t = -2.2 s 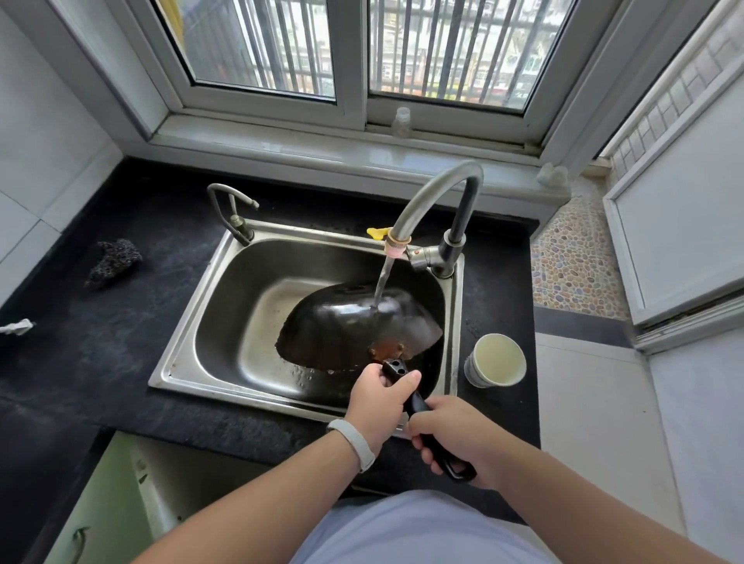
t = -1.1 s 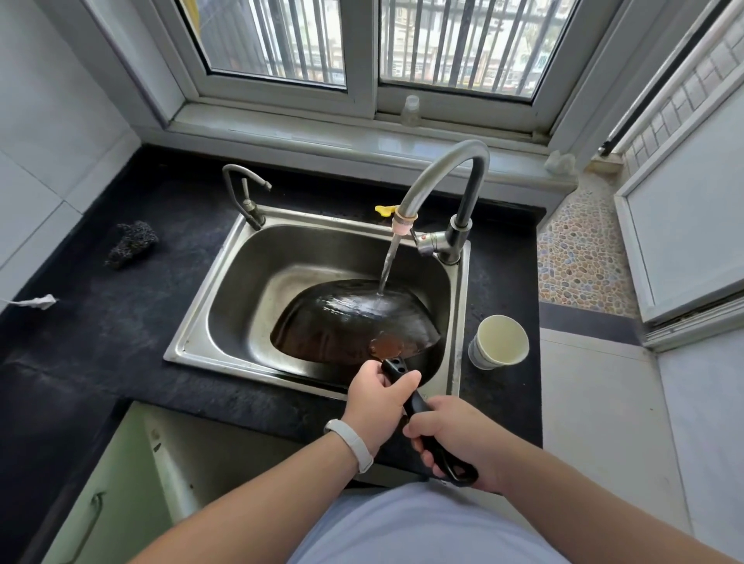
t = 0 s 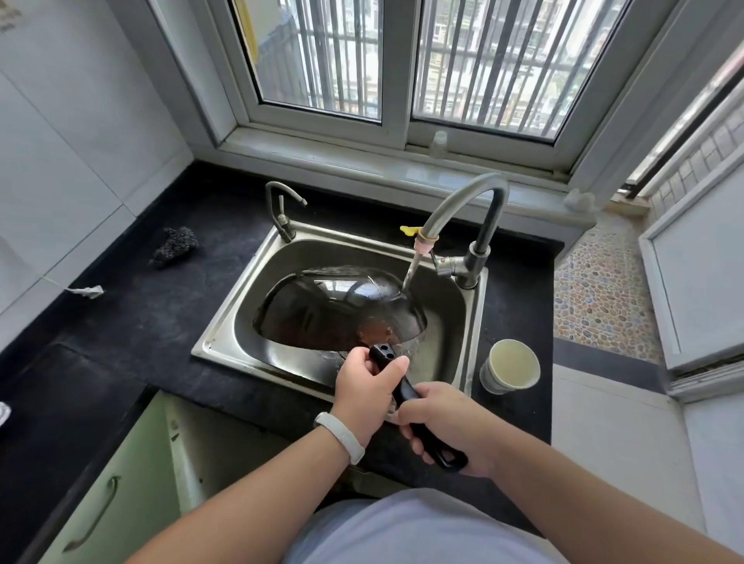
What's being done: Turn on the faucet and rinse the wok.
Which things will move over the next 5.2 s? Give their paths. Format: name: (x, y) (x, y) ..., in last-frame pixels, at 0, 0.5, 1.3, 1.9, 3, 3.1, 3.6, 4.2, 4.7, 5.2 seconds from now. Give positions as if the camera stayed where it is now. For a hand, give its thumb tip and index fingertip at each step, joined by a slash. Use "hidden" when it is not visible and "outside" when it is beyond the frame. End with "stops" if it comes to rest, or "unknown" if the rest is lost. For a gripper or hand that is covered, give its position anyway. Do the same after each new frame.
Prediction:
dark wok with black handle: (339, 310) (365, 314) (382, 312) (335, 310) (338, 299) (339, 297) (350, 294) (341, 308) (352, 309) (375, 318)
left hand: (404, 358)/(389, 365) (427, 363)/(411, 369) (436, 365)/(422, 370) (401, 353)/(402, 358) (418, 355)/(411, 367) (413, 351)/(411, 364) (408, 352)/(415, 360) (415, 365)/(413, 373) (413, 377)/(415, 382) (395, 252)/(402, 252)
right hand: (393, 422)/(396, 419) (415, 423)/(418, 420) (424, 423)/(428, 419) (390, 413)/(392, 410) (418, 401)/(424, 405) (419, 400)/(418, 405) (413, 400)/(411, 406) (416, 409)/(434, 403) (430, 416)/(432, 409) (437, 434)/(438, 429)

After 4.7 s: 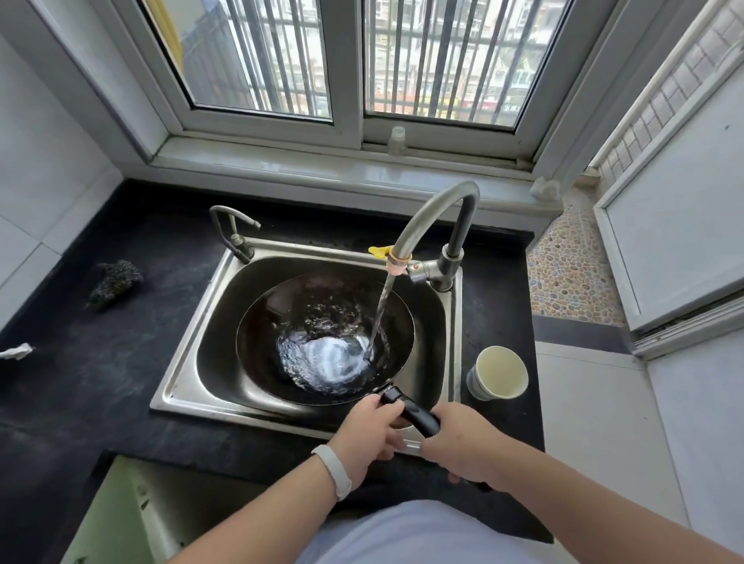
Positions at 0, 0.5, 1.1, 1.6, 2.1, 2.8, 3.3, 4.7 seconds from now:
dark wok with black handle: (325, 338) (352, 343) (363, 346) (366, 353) (337, 348) (305, 333) (303, 324) (291, 335)
left hand: (400, 404)/(403, 408) (364, 268)/(372, 266) (406, 246)/(404, 241) (395, 279)/(395, 283) (361, 397)/(371, 395) (396, 392)/(390, 395) (390, 395)/(381, 399) (389, 394)/(380, 407)
right hand: (423, 446)/(424, 437) (433, 464)/(433, 456) (439, 454)/(439, 449) (447, 460)/(449, 452) (438, 457)/(435, 448) (410, 446)/(410, 442) (409, 455)/(406, 449) (411, 461)/(415, 466)

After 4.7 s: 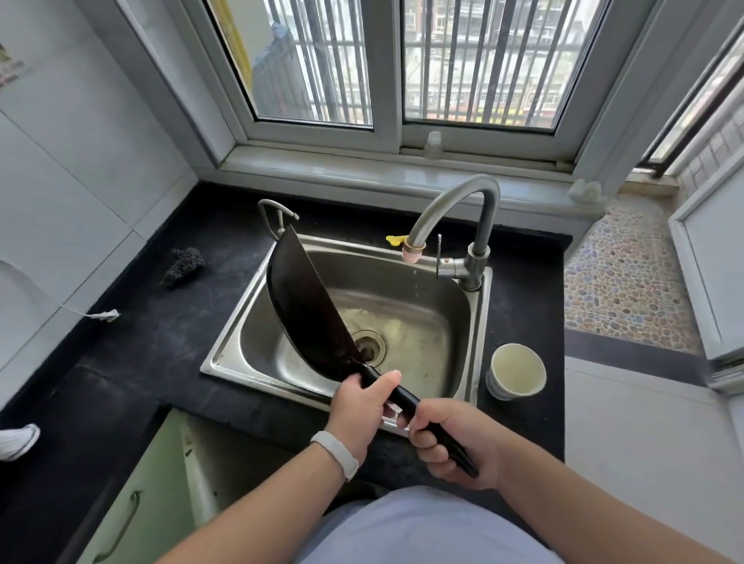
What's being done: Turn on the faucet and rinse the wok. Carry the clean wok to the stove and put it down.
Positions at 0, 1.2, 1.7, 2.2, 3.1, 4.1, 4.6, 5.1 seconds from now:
dark wok with black handle: (312, 308) (206, 319) (175, 336) (134, 466) hidden hidden hidden hidden
left hand: (397, 373)/(391, 387) (310, 358)/(304, 369) (303, 367)/(303, 371) (329, 444)/(327, 450) outside unknown
right hand: (409, 432)/(409, 434) (319, 398)/(331, 395) (315, 408)/(336, 405) (361, 496)/(385, 483) outside unknown

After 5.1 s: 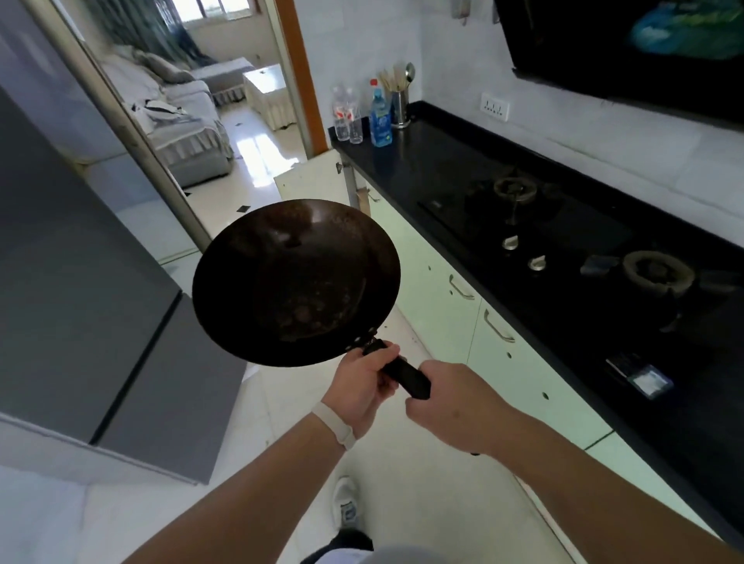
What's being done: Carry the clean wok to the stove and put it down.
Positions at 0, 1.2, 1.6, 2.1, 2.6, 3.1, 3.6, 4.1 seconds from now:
dark wok with black handle: (296, 283) (264, 151) (302, 121) (363, 99) (397, 98) (416, 103) (430, 112) (435, 117)
left hand: (398, 352)/(393, 351) (314, 185)/(313, 187) (346, 151)/(342, 156) (393, 135)/(386, 133) (401, 130)/(396, 129) (413, 133)/(410, 134) (427, 142)/(424, 145) (430, 148)/(429, 151)
right hand: (415, 401)/(426, 402) (315, 198)/(321, 198) (345, 162)/(351, 163) (386, 149)/(389, 148) (387, 140)/(388, 140) (396, 140)/(398, 142) (410, 148)/(412, 150) (416, 152)/(418, 154)

